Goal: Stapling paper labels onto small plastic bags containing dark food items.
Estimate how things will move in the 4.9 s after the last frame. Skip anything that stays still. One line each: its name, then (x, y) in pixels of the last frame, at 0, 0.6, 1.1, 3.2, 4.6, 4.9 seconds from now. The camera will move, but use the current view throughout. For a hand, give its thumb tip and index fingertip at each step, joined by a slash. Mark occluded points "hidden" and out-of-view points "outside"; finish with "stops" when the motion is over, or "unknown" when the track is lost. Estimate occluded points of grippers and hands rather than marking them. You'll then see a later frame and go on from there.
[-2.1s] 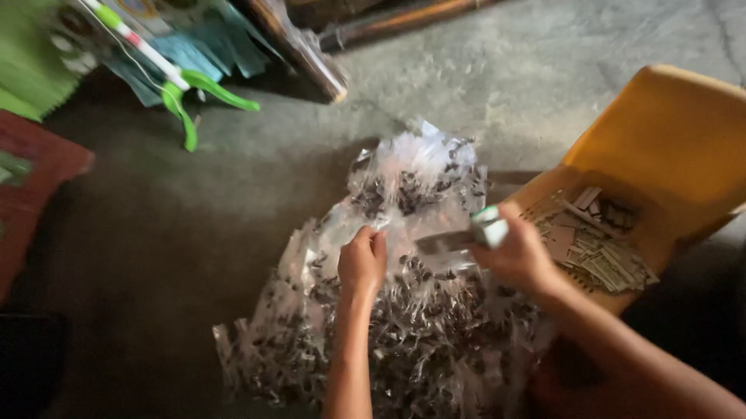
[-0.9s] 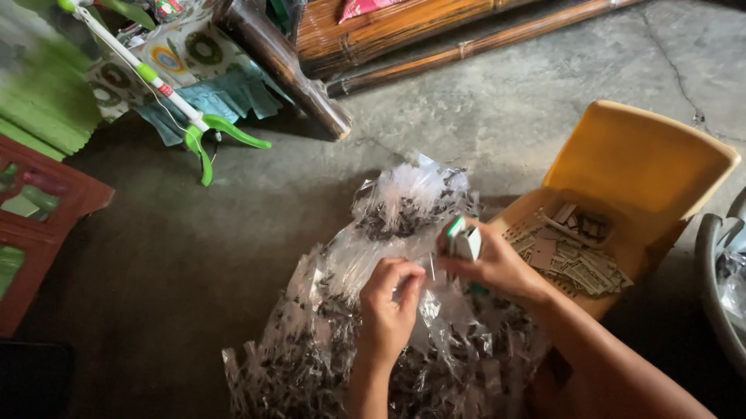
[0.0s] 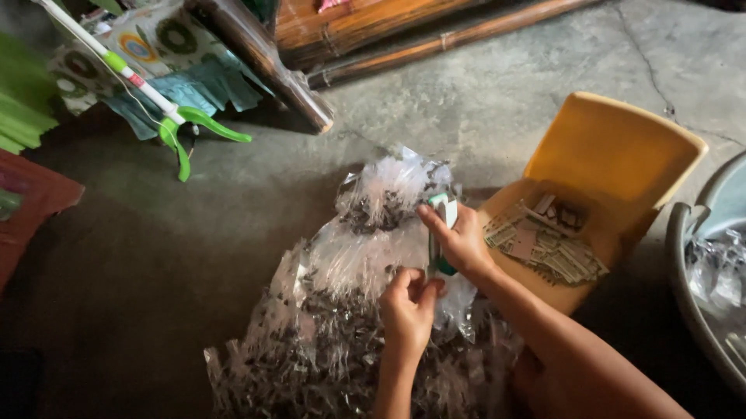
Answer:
green and white stapler: (442, 230) (431, 235) (447, 239) (536, 171) hidden (623, 255)
small plastic bags with paper label: (445, 291) (446, 293) (402, 257) (465, 234) hidden hidden
left hand: (434, 281)/(431, 278) (435, 277)/(417, 277) (415, 269)/(377, 253) (451, 290)/(449, 268) (522, 261)/(514, 250) (511, 264)/(507, 266)
right hand: (422, 211)/(433, 224) (408, 219)/(422, 229) (428, 251)/(428, 234) (534, 200)/(528, 164) (685, 272)/(691, 274) (599, 262)/(608, 247)

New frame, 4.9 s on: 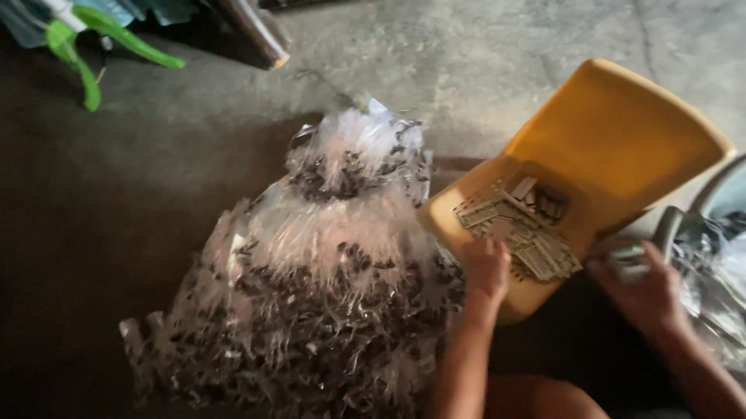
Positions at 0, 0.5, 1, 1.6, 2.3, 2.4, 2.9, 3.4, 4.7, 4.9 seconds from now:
green and white stapler: (629, 263) (546, 256) (547, 251) (441, 218) (455, 255) (455, 249) (496, 203) (444, 218) (398, 243) (428, 244)
small plastic bags with paper label: hidden (494, 272) (498, 275) (382, 235) (391, 281) (400, 292) (393, 289) (416, 292) (364, 258) (376, 259)
left hand: (498, 249)/(493, 251) (450, 263)/(457, 255) (297, 226)/(296, 228) (324, 226)/(326, 234) (386, 287)/(378, 270) (389, 285)/(388, 279) (395, 283)/(383, 274) (416, 283)/(406, 279) (340, 267)/(340, 270) (380, 331)/(371, 328)
right hand: (601, 267)/(615, 251) (518, 268)/(530, 258) (522, 270)/(528, 253) (421, 233)/(427, 215) (413, 280)/(422, 255) (415, 278)/(423, 251) (481, 189)/(464, 190) (426, 203)/(433, 219) (393, 252)/(397, 231) (401, 254)/(413, 234)

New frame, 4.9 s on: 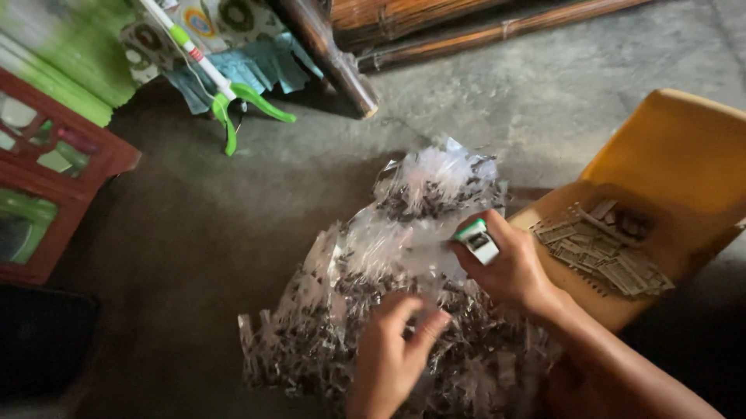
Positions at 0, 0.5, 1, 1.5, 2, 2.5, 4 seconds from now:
green and white stapler: (477, 241) (481, 241) (481, 227) (470, 218) (538, 216) (571, 212) (481, 223)
small plastic bags with paper label: (434, 254) (442, 270) (445, 265) (475, 283) (466, 229) (510, 224) (431, 252)
left hand: (438, 308)/(431, 310) (428, 272)/(427, 258) (430, 269)/(431, 258) (461, 269)/(454, 263) (455, 233)/(457, 223) (373, 247)/(366, 240) (445, 269)/(443, 253)
right hand: (454, 250)/(464, 233) (459, 263)/(469, 245) (455, 248)/(460, 228) (449, 215)/(465, 226) (511, 230)/(507, 220) (538, 233)/(545, 220) (455, 251)/(455, 227)

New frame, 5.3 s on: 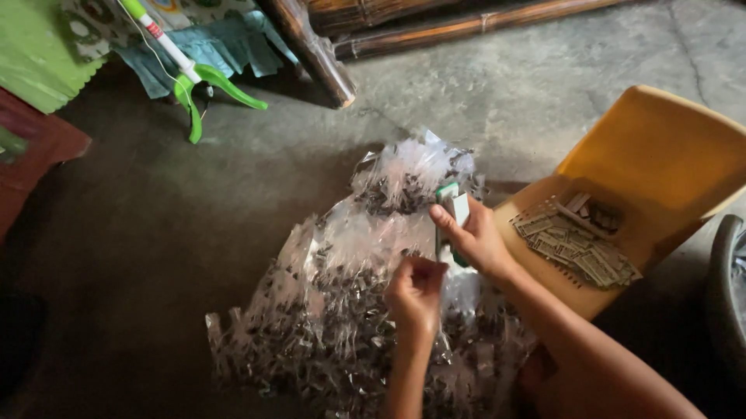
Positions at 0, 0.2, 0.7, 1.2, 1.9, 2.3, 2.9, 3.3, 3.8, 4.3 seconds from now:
green and white stapler: (451, 216) (440, 221) (420, 229) (422, 237) (427, 235) (471, 207) (408, 258) (414, 244) (432, 252) (408, 258)
small plastic bags with paper label: (456, 279) (455, 282) (429, 290) (443, 299) (445, 295) (374, 289) (383, 272) (384, 262) (390, 267) (403, 290)
left hand: (444, 263)/(437, 266) (447, 268)/(435, 268) (413, 277)/(406, 279) (430, 283)/(420, 286) (422, 282)/(419, 280) (361, 297)/(354, 301) (387, 277)/(366, 259) (369, 281)/(363, 271) (401, 283)/(362, 247) (408, 286)/(402, 271)
right hand: (434, 211)/(444, 222) (418, 212)/(438, 227) (407, 210)/(411, 227) (401, 228)/(418, 241) (412, 225)/(420, 238) (449, 214)/(448, 214) (398, 269)/(403, 250) (402, 259)/(408, 244) (411, 263)/(413, 255) (405, 277)/(406, 255)

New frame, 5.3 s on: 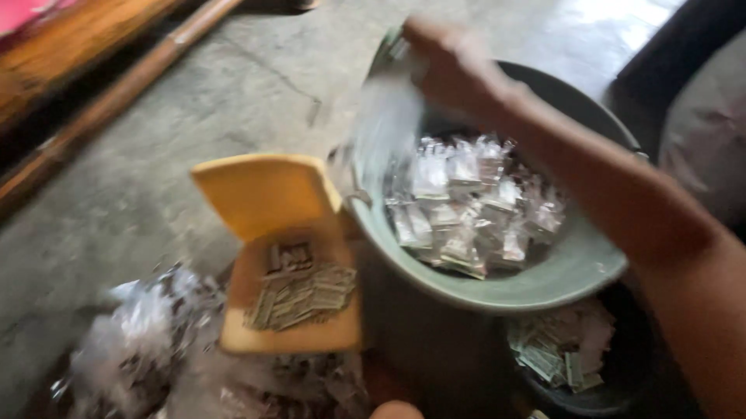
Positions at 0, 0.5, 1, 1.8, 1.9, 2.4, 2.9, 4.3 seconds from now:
green and white stapler: (394, 49) (377, 160) (367, 225) (227, 350) (213, 372) (199, 341) (220, 303) outside
small plastic bags with paper label: (387, 116) (528, 189) hidden hidden hidden hidden hidden hidden
small plastic bags with paper label: hidden hidden hidden hidden hidden (178, 395) (202, 354) outside
right hand: (417, 74)/(401, 42) (526, 203)/(525, 201) (387, 230)/(380, 225) (225, 374)/(214, 345) (197, 405)/(211, 383) (190, 382)/(186, 365) (214, 333)/(209, 317) outside

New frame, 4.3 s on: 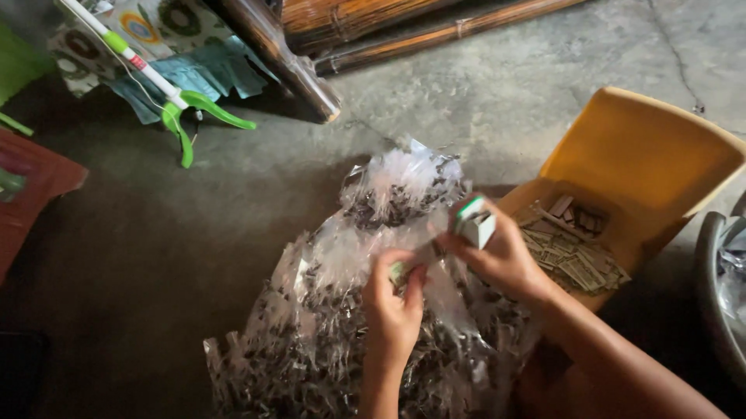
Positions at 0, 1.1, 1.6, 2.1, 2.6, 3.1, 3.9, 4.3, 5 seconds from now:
green and white stapler: (473, 223) (500, 198) (458, 223) (435, 248) (446, 242) (473, 225) (509, 196) (510, 196) (429, 224)
small plastic bags with paper label: (414, 263) (451, 215) (428, 244) (396, 259) (402, 271) (420, 271) (454, 212) (459, 212) (386, 239)
left hand: (425, 271)/(421, 260) (407, 272)/(407, 275) (393, 258)/(383, 261) (396, 292)/(383, 292) (387, 277)/(389, 274) (404, 277)/(398, 274) (418, 212)/(422, 209) (384, 247)/(380, 247) (399, 286)/(390, 287)
right hand: (444, 248)/(448, 235) (471, 211)/(479, 200) (451, 236)/(452, 220) (418, 255)/(428, 243) (421, 269)/(428, 251) (442, 226)/(443, 212) (477, 217)/(485, 203) (481, 214)/(490, 197) (411, 239)/(418, 225)

